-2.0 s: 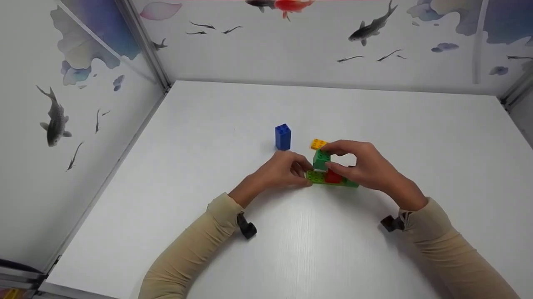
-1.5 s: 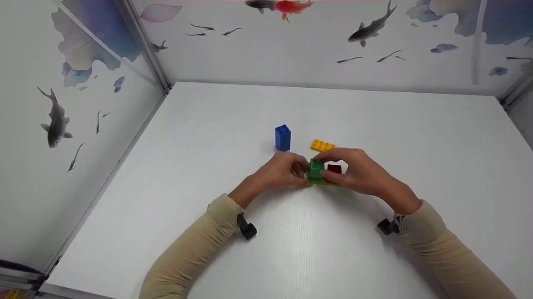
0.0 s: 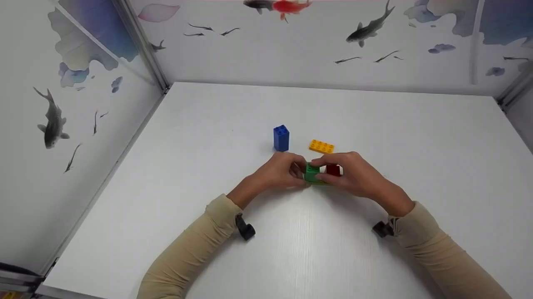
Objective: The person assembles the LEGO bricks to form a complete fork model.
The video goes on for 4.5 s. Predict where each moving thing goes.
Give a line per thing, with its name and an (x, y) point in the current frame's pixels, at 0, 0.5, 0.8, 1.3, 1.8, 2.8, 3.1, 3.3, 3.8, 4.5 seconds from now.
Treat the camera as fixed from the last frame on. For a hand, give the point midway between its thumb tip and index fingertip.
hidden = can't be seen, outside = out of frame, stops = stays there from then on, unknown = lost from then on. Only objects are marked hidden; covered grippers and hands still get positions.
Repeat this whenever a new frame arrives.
green square LEGO brick: (312, 173) (312, 173) (313, 172) (312, 173) (311, 174) (312, 173) (312, 173) (312, 173) (312, 172) (330, 154)
second green square LEGO brick: hidden hidden hidden hidden hidden (352, 173) (352, 173) (352, 173) (355, 175) (371, 161)
red square LEGO brick: (333, 171) (333, 171) (333, 171) (333, 171) (333, 171) (333, 171) (333, 171) (333, 171) (334, 173) (351, 157)
long lime green LEGO plate: (331, 183) (331, 183) (331, 183) (331, 183) (331, 183) (331, 183) (331, 183) (331, 183) (332, 182) (349, 167)
left hand: (312, 180) (312, 180) (312, 180) (312, 180) (312, 180) (313, 181) (312, 181) (312, 181) (312, 180) (313, 166)
right hand: (318, 174) (318, 175) (319, 176) (318, 177) (319, 177) (324, 174) (334, 177) (343, 178) (353, 183) (371, 169)

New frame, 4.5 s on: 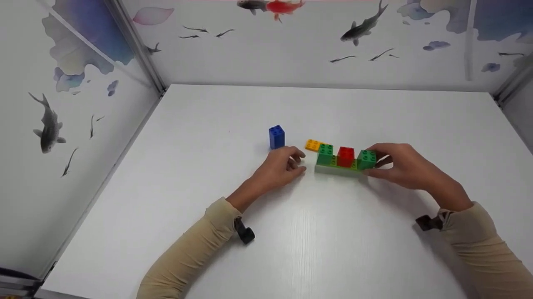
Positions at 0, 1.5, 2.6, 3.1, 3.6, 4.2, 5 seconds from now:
green square LEGO brick: (326, 154) (333, 143) (305, 164) (302, 168) stops
second green square LEGO brick: (366, 159) (375, 150) (347, 167) (344, 169) stops
red square LEGO brick: (346, 156) (353, 146) (326, 166) (323, 169) stops
long lime green LEGO plate: (345, 166) (352, 156) (326, 175) (322, 178) stops
yellow LEGO plate: (316, 146) (323, 160) (320, 184) stops
left hand: (309, 165) (321, 158) (315, 174) (305, 175) stops
right hand: (367, 168) (374, 159) (349, 175) (346, 177) stops

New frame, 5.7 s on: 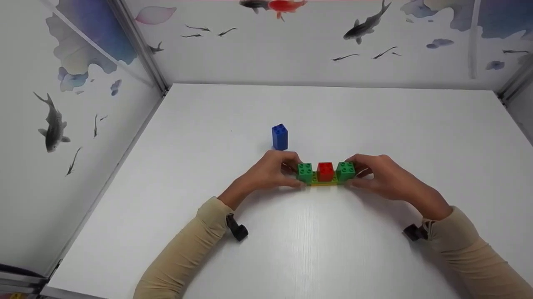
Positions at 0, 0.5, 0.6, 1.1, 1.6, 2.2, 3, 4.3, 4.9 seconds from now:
green square LEGO brick: (305, 172) (305, 172) (305, 172) (306, 172) (305, 171) (308, 164) (314, 154) (319, 138) (315, 136)
second green square LEGO brick: (346, 171) (345, 171) (346, 171) (346, 171) (345, 172) (348, 167) (356, 158) (364, 144) (362, 143)
red square LEGO brick: (326, 171) (325, 171) (325, 172) (326, 171) (325, 171) (328, 165) (336, 155) (341, 140) (338, 140)
long lime green LEGO plate: (325, 180) (324, 181) (326, 181) (325, 181) (324, 180) (327, 175) (335, 165) (340, 152) (337, 152)
yellow LEGO plate: (324, 184) (324, 184) (324, 184) (324, 184) (323, 184) (325, 179) (332, 167) (337, 155) (335, 155)
tall blue LEGO brick: (280, 137) (280, 137) (280, 137) (280, 137) (280, 137) (280, 137) (280, 137) (317, 162) (320, 166)
left hand: (306, 180) (306, 181) (306, 181) (306, 180) (306, 179) (308, 168) (281, 130) (318, 154) (313, 144)
right hand: (350, 177) (348, 176) (348, 176) (349, 177) (350, 178) (353, 173) (360, 165) (367, 151) (364, 150)

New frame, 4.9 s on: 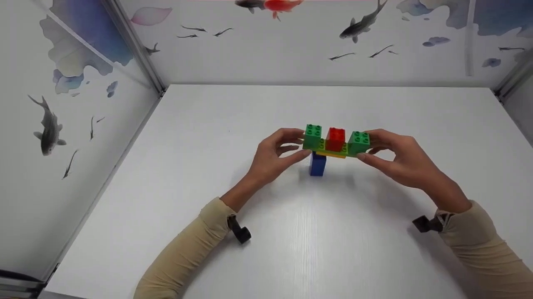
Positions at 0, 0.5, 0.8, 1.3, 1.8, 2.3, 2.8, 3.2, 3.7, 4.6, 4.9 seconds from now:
green square LEGO brick: (312, 136) (304, 138) (303, 139) (301, 140) (299, 142) (300, 141) (300, 142) (300, 143) (300, 143) (303, 137) (305, 131)
second green square LEGO brick: (359, 142) (349, 143) (348, 139) (345, 141) (344, 142) (344, 142) (344, 144) (344, 144) (344, 144) (348, 137) (349, 134)
red square LEGO brick: (335, 140) (326, 140) (325, 139) (323, 140) (321, 142) (322, 142) (322, 143) (322, 143) (322, 144) (326, 138) (327, 132)
long lime green LEGO plate: (334, 151) (325, 151) (324, 150) (323, 152) (321, 153) (322, 153) (322, 154) (322, 154) (322, 154) (325, 149) (326, 144)
yellow LEGO plate: (331, 154) (324, 155) (324, 154) (322, 155) (320, 157) (320, 157) (321, 158) (320, 158) (320, 158) (323, 153) (324, 149)
left hand: (310, 144) (302, 141) (301, 143) (300, 144) (299, 145) (299, 145) (300, 147) (299, 147) (299, 147) (301, 141) (301, 135)

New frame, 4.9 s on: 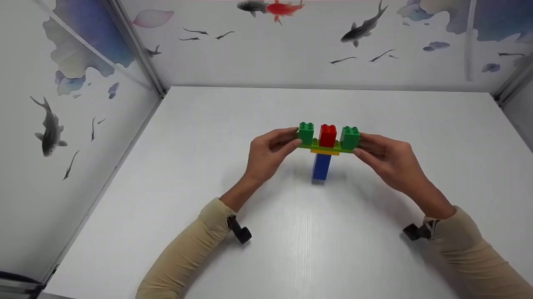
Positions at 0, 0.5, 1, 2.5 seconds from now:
green square LEGO brick: (306, 134) (305, 134) (307, 137) (305, 145)
second green square LEGO brick: (350, 138) (347, 137) (346, 139) (341, 149)
red square LEGO brick: (327, 135) (326, 136) (327, 138) (323, 147)
left hand: (302, 138) (302, 138) (304, 141) (305, 153)
right hand: (357, 146) (353, 148) (354, 148) (350, 162)

